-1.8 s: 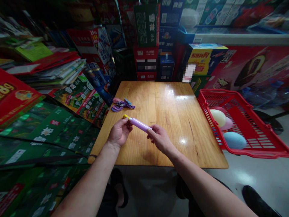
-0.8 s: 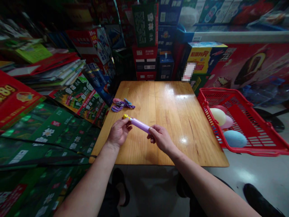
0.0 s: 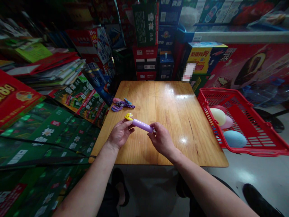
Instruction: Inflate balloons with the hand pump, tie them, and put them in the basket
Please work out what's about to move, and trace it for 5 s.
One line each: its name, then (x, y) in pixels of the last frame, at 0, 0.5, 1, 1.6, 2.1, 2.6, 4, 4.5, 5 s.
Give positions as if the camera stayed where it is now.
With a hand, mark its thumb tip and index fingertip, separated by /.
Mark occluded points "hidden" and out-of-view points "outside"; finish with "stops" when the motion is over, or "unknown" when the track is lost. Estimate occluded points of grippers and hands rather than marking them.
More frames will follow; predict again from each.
purple hand pump: (142, 125) (142, 125) (143, 126) (140, 120) (142, 120) (142, 119) (138, 117) (138, 116) (135, 117)
yellow balloon: (128, 116) (125, 116) (129, 117) (124, 115) (114, 115) (110, 115) (106, 112) (105, 114) (110, 114)
left hand: (132, 121)/(131, 118) (132, 122)/(130, 118) (133, 122)/(133, 118) (129, 116)/(129, 115) (130, 119)/(131, 114) (127, 118)/(128, 112) (126, 117)/(126, 111) (126, 117)/(126, 114) (124, 115)/(125, 113)
right hand: (150, 133)/(150, 128) (149, 130)/(149, 131) (149, 131)/(149, 129) (155, 123)/(155, 124) (159, 121)/(157, 121) (161, 120)/(158, 118) (162, 119)/(160, 117) (163, 118)/(161, 116) (160, 117)/(157, 116)

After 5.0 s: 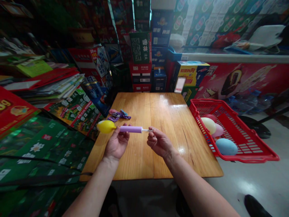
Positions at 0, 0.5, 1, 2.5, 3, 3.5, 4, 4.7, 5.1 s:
purple hand pump: (131, 129) (133, 129) (131, 129) (127, 127) (127, 128) (129, 128) (133, 129) (136, 131) (138, 131)
yellow balloon: (106, 127) (108, 129) (103, 128) (93, 130) (92, 133) (98, 132) (99, 132) (104, 133) (109, 128)
left hand: (120, 127)/(121, 125) (120, 128)/(121, 124) (119, 128)/(120, 124) (117, 128)/(119, 123) (117, 128)/(119, 124) (120, 129)/(122, 124) (123, 130)/(124, 124) (124, 130)/(126, 125) (126, 130)/(127, 126)

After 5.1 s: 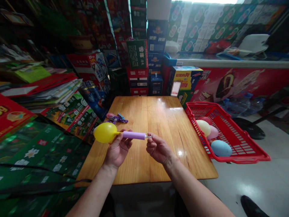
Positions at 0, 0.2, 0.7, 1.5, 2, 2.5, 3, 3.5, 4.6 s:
purple hand pump: (134, 135) (127, 132) (131, 135) (125, 132) (132, 133) (134, 137) (135, 137) (134, 136) (128, 132)
yellow balloon: (106, 133) (92, 137) (98, 133) (91, 132) (101, 135) (104, 133) (111, 131) (107, 131) (94, 135)

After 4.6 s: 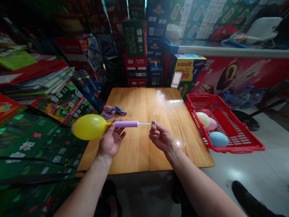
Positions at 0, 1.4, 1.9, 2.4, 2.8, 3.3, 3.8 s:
purple hand pump: (126, 124) (128, 125) (131, 125) (131, 125) (134, 128) (133, 127) (133, 125)
yellow balloon: (89, 127) (93, 125) (101, 121) (98, 125) (104, 124) (102, 122) (100, 123)
left hand: (116, 125)/(118, 121) (118, 124)/(119, 121) (120, 125)/(122, 122) stops

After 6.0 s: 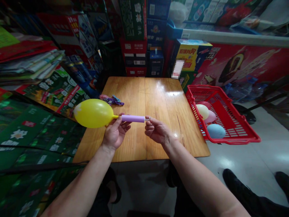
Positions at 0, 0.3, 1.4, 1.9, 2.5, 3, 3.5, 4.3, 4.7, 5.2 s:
purple hand pump: (133, 119) (125, 114) (132, 117) (132, 120) (139, 122) (137, 129) (137, 129) (126, 124) stops
yellow balloon: (94, 113) (85, 113) (91, 110) (93, 111) (62, 120) (38, 160) outside (25, 194) (22, 205) outside
left hand: (121, 116)/(122, 113) (116, 115)/(117, 112) (119, 115)/(120, 112) (122, 118)/(123, 114) (92, 121)/(94, 119) (82, 157)/(86, 153) outside/(51, 212) (70, 198)/(75, 189) (76, 207)/(81, 195) outside
right hand: (150, 117)/(149, 116) (154, 114)/(154, 113) (149, 116)/(148, 115) (141, 119)/(142, 120) (145, 127)/(148, 122) (127, 151)/(127, 150) (127, 150)/(128, 144) (126, 135)/(131, 131) (107, 172)/(109, 176) outside

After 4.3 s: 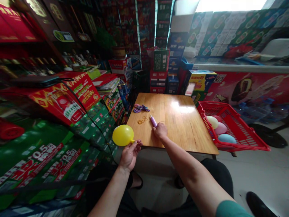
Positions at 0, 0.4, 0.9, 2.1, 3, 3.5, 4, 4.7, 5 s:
yellow balloon: (123, 136) (125, 137) (123, 149) (136, 164) (126, 142) (128, 142) (136, 148) (144, 164) (145, 166)
orange rubber band: hidden hidden hidden hidden hidden (142, 121) (140, 127) (148, 143) (147, 145)
left hand: (137, 142)/(137, 141) (142, 144)/(141, 143) (142, 158)/(142, 154) (138, 154)/(141, 146) (128, 134)/(129, 134) (125, 129)/(124, 130) (133, 134)/(133, 134) (143, 145)/(141, 143) (144, 145)/(142, 143)
right hand: (154, 128)/(157, 127) (149, 139)/(148, 144) (139, 158)/(141, 163) (137, 152)/(138, 155) (144, 123)/(144, 124) (144, 120)/(144, 120) (139, 128)/(140, 131) (149, 138)/(150, 140) (148, 142)/(149, 143)

